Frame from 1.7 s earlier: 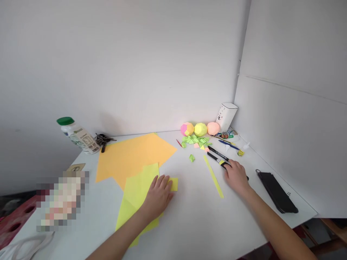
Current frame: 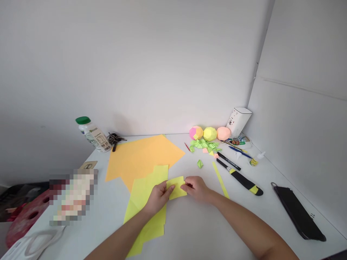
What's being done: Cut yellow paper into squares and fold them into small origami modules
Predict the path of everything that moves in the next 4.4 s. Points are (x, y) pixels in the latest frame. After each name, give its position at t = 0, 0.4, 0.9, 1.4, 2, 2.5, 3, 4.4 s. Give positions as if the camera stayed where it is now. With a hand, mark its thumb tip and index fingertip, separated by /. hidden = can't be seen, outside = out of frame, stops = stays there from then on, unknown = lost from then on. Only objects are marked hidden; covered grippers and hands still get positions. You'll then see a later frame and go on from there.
small yellow paper square: (177, 188) (177, 189) (178, 189) (178, 188) (177, 189) (179, 201) (183, 213) (204, 203)
right hand: (182, 186)/(192, 189) (182, 186)/(193, 188) (182, 187)/(191, 189) (181, 186)/(192, 188) (181, 188)/(192, 188) (191, 236)/(198, 234) (190, 207)/(194, 209) (214, 202)/(213, 208)

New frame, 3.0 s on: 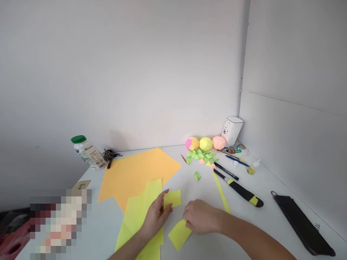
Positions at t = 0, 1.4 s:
small yellow paper square: (179, 234) (201, 220)
right hand: (187, 226)/(191, 228) (212, 218)/(212, 225)

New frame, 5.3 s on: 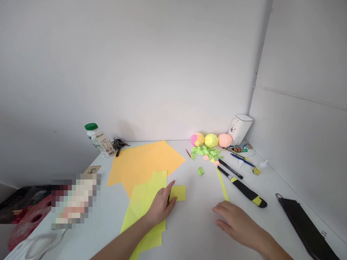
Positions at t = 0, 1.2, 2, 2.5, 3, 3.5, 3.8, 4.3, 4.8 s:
large yellow paper sheet: (143, 205) (142, 214) (162, 232) (165, 227) (150, 219) (142, 175) (142, 178) stops
small yellow paper square: hidden (337, 216) (307, 205) (340, 216) (305, 202) (288, 193) (278, 191) (295, 203) (246, 185)
small yellow paper square: (178, 193) (178, 193) (178, 193) (178, 193) (178, 193) (178, 193) (178, 211) (175, 189) (171, 185)
left hand: (173, 197)/(175, 181) (173, 243)/(171, 213) (158, 230)/(149, 205) (152, 233)/(157, 210) (154, 204)/(156, 196) (144, 168)/(137, 160) (175, 218)/(181, 194) (178, 199)/(181, 182) (180, 198)/(182, 191)
right hand: (217, 222)/(214, 217) (323, 226)/(311, 231) (297, 215)/(294, 225) (323, 226)/(315, 237) (300, 217)/(298, 227) (287, 210)/(287, 220) (277, 207)/(278, 218) (290, 216)/(290, 228) (250, 201)/(251, 211)

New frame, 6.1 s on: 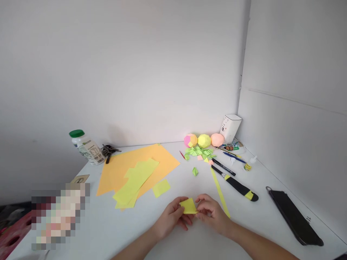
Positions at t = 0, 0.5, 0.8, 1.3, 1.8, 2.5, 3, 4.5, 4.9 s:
small yellow paper square: (188, 207) (215, 194) (234, 185) (190, 220) (181, 196) (187, 162) (186, 162) (174, 194) (174, 195)
left hand: (188, 206)/(189, 202) (188, 206)/(189, 204) (188, 204)/(189, 204) (191, 213)/(184, 217) (173, 190)/(174, 202) (182, 202)/(180, 210) (183, 202)/(181, 209) (176, 197)/(177, 190) (178, 197)/(177, 190)

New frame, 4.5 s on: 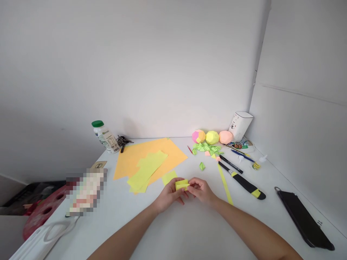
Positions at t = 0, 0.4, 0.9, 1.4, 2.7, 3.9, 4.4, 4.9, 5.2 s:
small yellow paper square: (182, 185) (183, 186) (184, 184) (184, 185) (185, 185) (186, 184) (186, 184) (185, 181) (181, 176)
left hand: (185, 187)/(185, 181) (186, 187)/(184, 181) (186, 185)/(185, 187) (186, 184)/(185, 187) (186, 185)/(184, 190) (187, 186)/(185, 192) (187, 185)/(184, 192) (187, 183)/(182, 191) (182, 181)/(176, 191)
right hand: (188, 187)/(189, 188) (187, 186)/(189, 183) (187, 183)/(192, 189) (187, 183)/(190, 189) (188, 183)/(191, 190) (190, 182)/(192, 189) (190, 181)/(192, 188) (191, 180)/(192, 185) (185, 180)/(186, 187)

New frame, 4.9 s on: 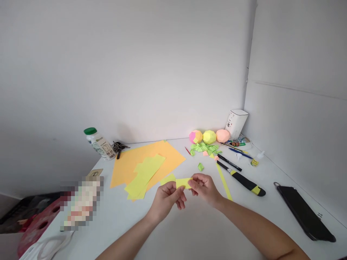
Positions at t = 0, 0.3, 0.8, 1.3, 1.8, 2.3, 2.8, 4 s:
left hand: (185, 186)/(181, 195) (180, 184)/(174, 195) (175, 179)/(177, 185) (176, 178)/(178, 184) (176, 178)/(178, 181) (181, 182)/(181, 187) (182, 183)/(180, 192) (183, 185)/(179, 193)

